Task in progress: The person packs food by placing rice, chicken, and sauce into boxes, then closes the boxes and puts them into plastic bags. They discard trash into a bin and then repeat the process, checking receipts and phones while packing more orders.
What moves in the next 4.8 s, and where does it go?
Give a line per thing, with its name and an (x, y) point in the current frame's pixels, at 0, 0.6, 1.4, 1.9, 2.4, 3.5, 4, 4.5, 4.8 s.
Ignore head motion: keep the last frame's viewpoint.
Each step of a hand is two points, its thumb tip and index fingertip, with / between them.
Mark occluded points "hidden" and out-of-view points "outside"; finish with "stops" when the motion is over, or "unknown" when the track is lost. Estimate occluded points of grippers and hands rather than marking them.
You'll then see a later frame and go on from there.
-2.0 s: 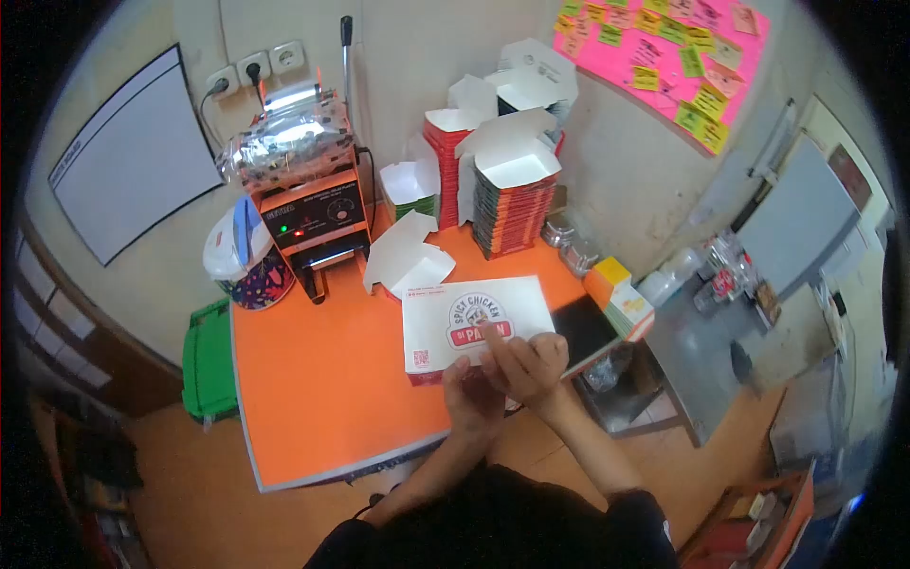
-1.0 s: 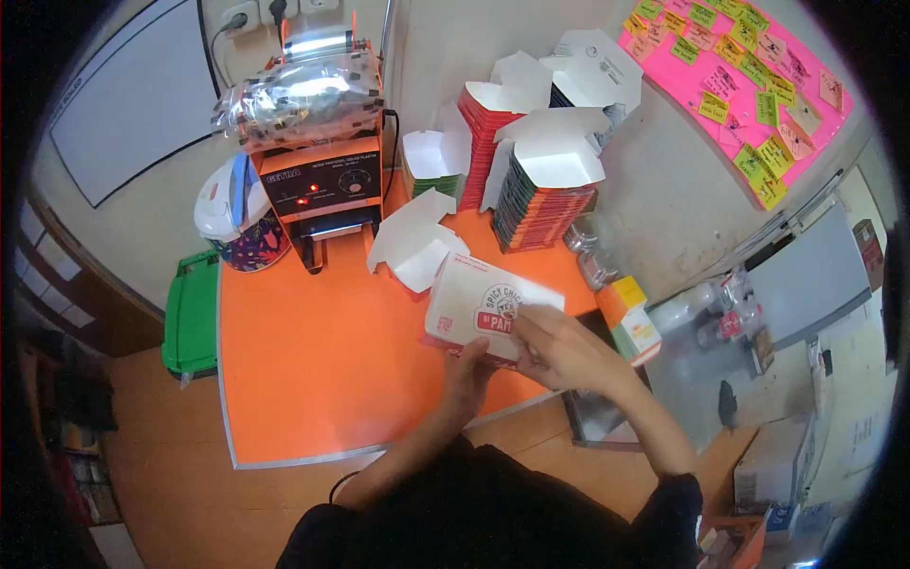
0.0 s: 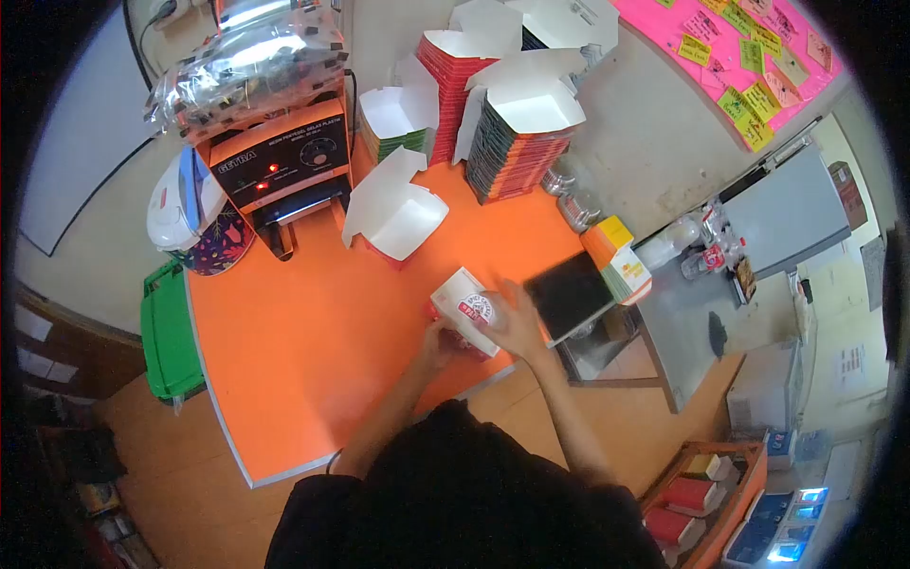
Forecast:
white and red Spicy Chicken box: (471, 312) (466, 323) (477, 318) (480, 313) (480, 315) (489, 320) (486, 312) stops
left hand: (454, 322)/(458, 324) (444, 327)/(448, 332) (446, 338)/(435, 327) (439, 333)/(439, 338) (455, 336)/(449, 346) (459, 342)/(466, 351) (466, 349)/(468, 353) (456, 365)/(455, 366) (477, 362)/(474, 352)
right hand: (482, 322)/(489, 294) (454, 338)/(460, 282) (519, 301)/(523, 288) (459, 357)/(458, 346) (458, 378)/(454, 370) (468, 383)/(470, 374) (520, 377)/(521, 378) (522, 365)/(530, 366) (540, 353)/(541, 354)

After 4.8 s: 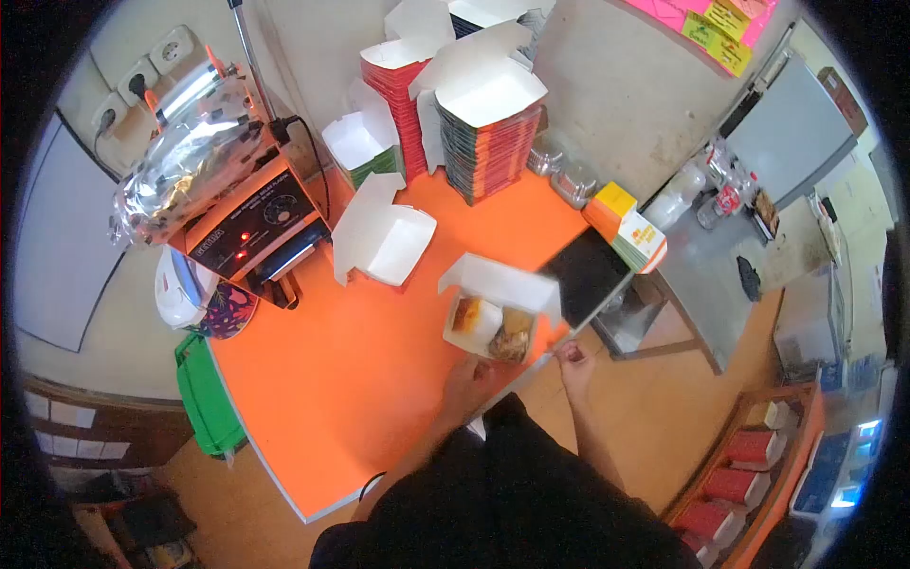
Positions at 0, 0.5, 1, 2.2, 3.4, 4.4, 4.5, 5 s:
white and red Spicy Chicken box: (495, 316) (476, 325) stops
red Ayam Bang Dava box: hidden hidden hidden (493, 108) (501, 94) (323, 504) (311, 501) (332, 457)
small empty red box with white interior: (385, 238) (385, 238) (385, 238) (375, 240) (404, 51) stops
wrapped white rice portion: (481, 320) (466, 332) (457, 331) stops
red sauce packet: (466, 313) (450, 330) (442, 333) stops
smashed fried chicken portion: (512, 336) (499, 334) stops
left hand: (490, 372)/(485, 363) (469, 368)/(462, 361) (472, 157)/(459, 151) (423, 246)/(413, 234) (479, 150)/(463, 126) outside outside (331, 501)/(333, 479)
right hand: (559, 347)/(561, 347) (517, 264)/(525, 262) (558, 139)/(562, 136) (453, 117)/(457, 118) (473, 101)/(476, 102) (327, 463)/(311, 465) (335, 455)/(323, 455) (380, 484)/(376, 473)

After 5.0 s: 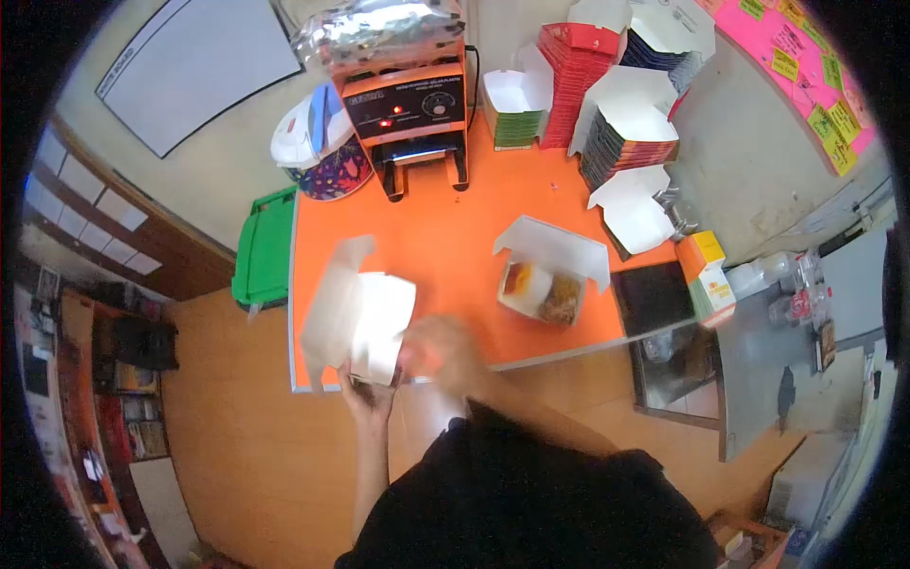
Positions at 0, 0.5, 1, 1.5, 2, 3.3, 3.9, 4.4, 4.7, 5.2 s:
white and red Spicy Chicken box: (547, 280) (547, 280) (547, 280) (547, 280) (547, 280) (547, 280) (547, 280) (570, 280) (578, 296) (543, 246)
red Ayam Bang Dava box: (370, 324) (391, 295) (403, 268) (433, 287) (381, 282) (426, 288) (464, 276) (451, 293) (441, 288) (488, 263)
wrapped white rice portion: (530, 286) (530, 286) (529, 283) (405, 295) (366, 296) (406, 309) hidden hidden hidden hidden
red sauce packet: (518, 279) (515, 286) (460, 316) (460, 313) (460, 309) (403, 268) (441, 272) (431, 301) (422, 299) (479, 296)
smashed fried chicken portion: (562, 300) (562, 300) (562, 300) (562, 300) (562, 300) (562, 300) (562, 300) (558, 308) (549, 290) (530, 223)
left hand: (344, 362)/(356, 346) (353, 330)/(364, 314) (361, 290)/(381, 278) (377, 293)/(405, 284) (344, 301)/(363, 287) (379, 302)/(407, 290) (416, 288)/(441, 281) (416, 299)/(433, 292) (407, 295)/(419, 285) (469, 288)/(481, 285)
right hand: (407, 355)/(409, 345) (502, 295)/(505, 296) (523, 294)/(530, 272) (417, 297)/(404, 273) (451, 322)/(467, 317) (406, 289)/(409, 273) (424, 295)/(431, 284) (548, 250)/(539, 237) (592, 242)/(586, 234) (579, 222)/(562, 174)

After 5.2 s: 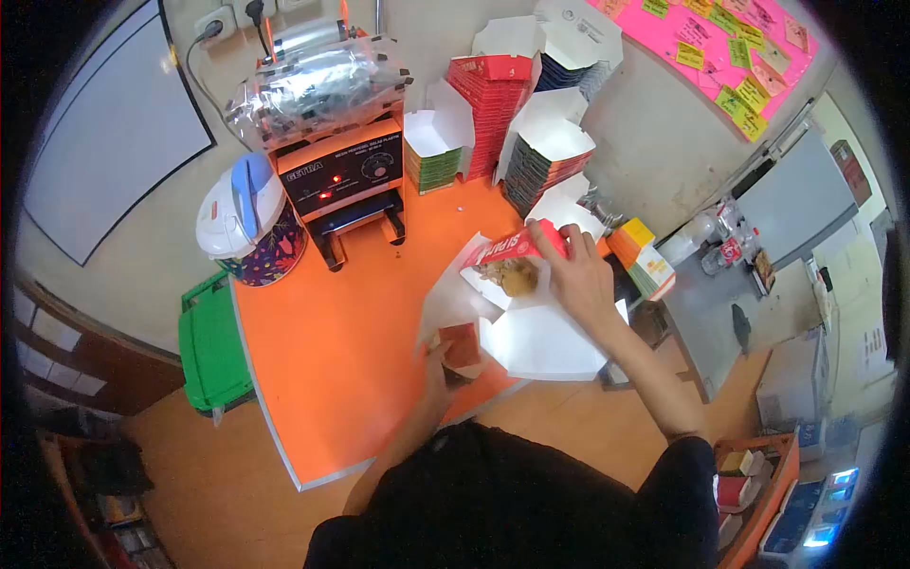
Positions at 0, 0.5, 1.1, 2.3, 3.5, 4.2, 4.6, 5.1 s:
white and red Spicy Chicken box: (526, 292) (546, 306) (513, 305) (497, 257) stops
red Ayam Bang Dava box: (456, 313) (491, 309) (473, 320) (382, 348) (374, 354) (348, 406) (317, 514) outside
red sauce packet: (458, 346) (488, 344) (462, 343) (370, 374) hidden (342, 434) (320, 533) outside
smashed fried chicken portion: (510, 275) (505, 314) (478, 312) (396, 333) (392, 336) (353, 386) (318, 500) outside
left hand: (447, 341)/(454, 335) (474, 339)/(487, 330) (452, 341)/(453, 336) (355, 374)/(362, 363) (351, 388)/(364, 374) (314, 438)/(328, 414) (328, 561)/(321, 540) outside
right hand: (554, 262)/(536, 225) (559, 274)/(516, 246) (547, 290)/(505, 271) (434, 308)/(435, 295) (372, 395)/(370, 386) (343, 345)/(335, 343) (290, 481)/(285, 480) outside

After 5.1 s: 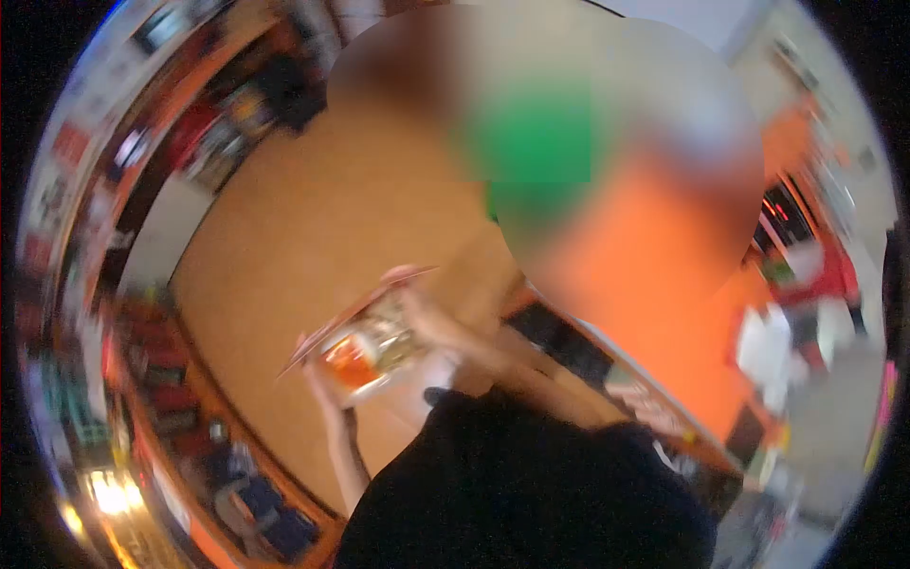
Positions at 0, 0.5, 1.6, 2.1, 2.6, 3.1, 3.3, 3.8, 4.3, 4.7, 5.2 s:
red Ayam Bang Dava box: (367, 346) (249, 325) (102, 329) (95, 286) (92, 285) (94, 295) (100, 297) (96, 295) (96, 295) (99, 296) hidden
red sauce packet: (348, 363) (237, 339) (103, 340) (94, 296) (90, 290) hidden hidden hidden hidden hidden hidden
smashed fried chicken portion: (388, 331) (260, 313) (102, 321) (97, 284) (94, 285) hidden hidden hidden hidden hidden hidden
left hand: (310, 361)/(305, 335) (212, 351)/(229, 339) (99, 349)/(104, 346) (84, 300)/(93, 298) (94, 294)/(93, 302) (90, 304)/(91, 307) (91, 310)/(93, 312) (87, 302)/(87, 307) (84, 306)/(86, 307) (90, 309)/(90, 311) (88, 298)/(86, 302)
right hand: (394, 293)/(385, 288) (253, 280)/(254, 277) (98, 313)/(98, 308) (99, 275)/(100, 270) (80, 274)/(76, 267) (83, 288)/(80, 287) (91, 290)/(94, 285) (90, 279)/(92, 280) (86, 288)/(87, 288) (88, 291)/(87, 290) (94, 370)/(94, 371)

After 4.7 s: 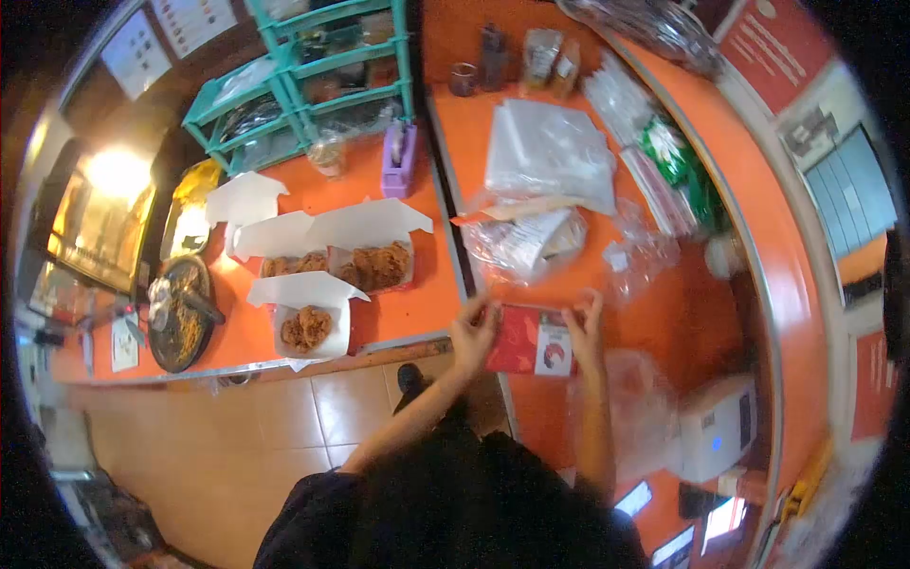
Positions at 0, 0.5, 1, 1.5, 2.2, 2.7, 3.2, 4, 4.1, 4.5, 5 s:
red Ayam Bang Dava box: (529, 340) hidden hidden hidden (563, 326) (610, 355) (686, 418) (592, 394) (595, 388) (604, 393) (626, 390)
clear plastic bag: (623, 405) (623, 405) (623, 405) (623, 405) (623, 405) (623, 405) (623, 405) (596, 396) (611, 403) (629, 378) (661, 385)
left hand: (494, 307)/(495, 298) (532, 319)/(531, 297) (543, 325)/(542, 296) (551, 353)/(552, 315) (561, 364)/(575, 306) (604, 397)/(661, 347) (607, 395)/(623, 367) (541, 383)/(588, 343) (566, 385)/(601, 346) (634, 313)/(682, 290) (660, 294)/(655, 315)
right hand: (569, 311)/(580, 301) (396, 166)/(403, 161) (388, 157)/(392, 163) (400, 179)/(405, 177) (573, 351)/(577, 359) (643, 416)/(658, 380) (714, 446)/(716, 432) (626, 403)/(639, 396) (624, 401)/(655, 396) (662, 401)/(668, 400) (692, 432)/(712, 389)

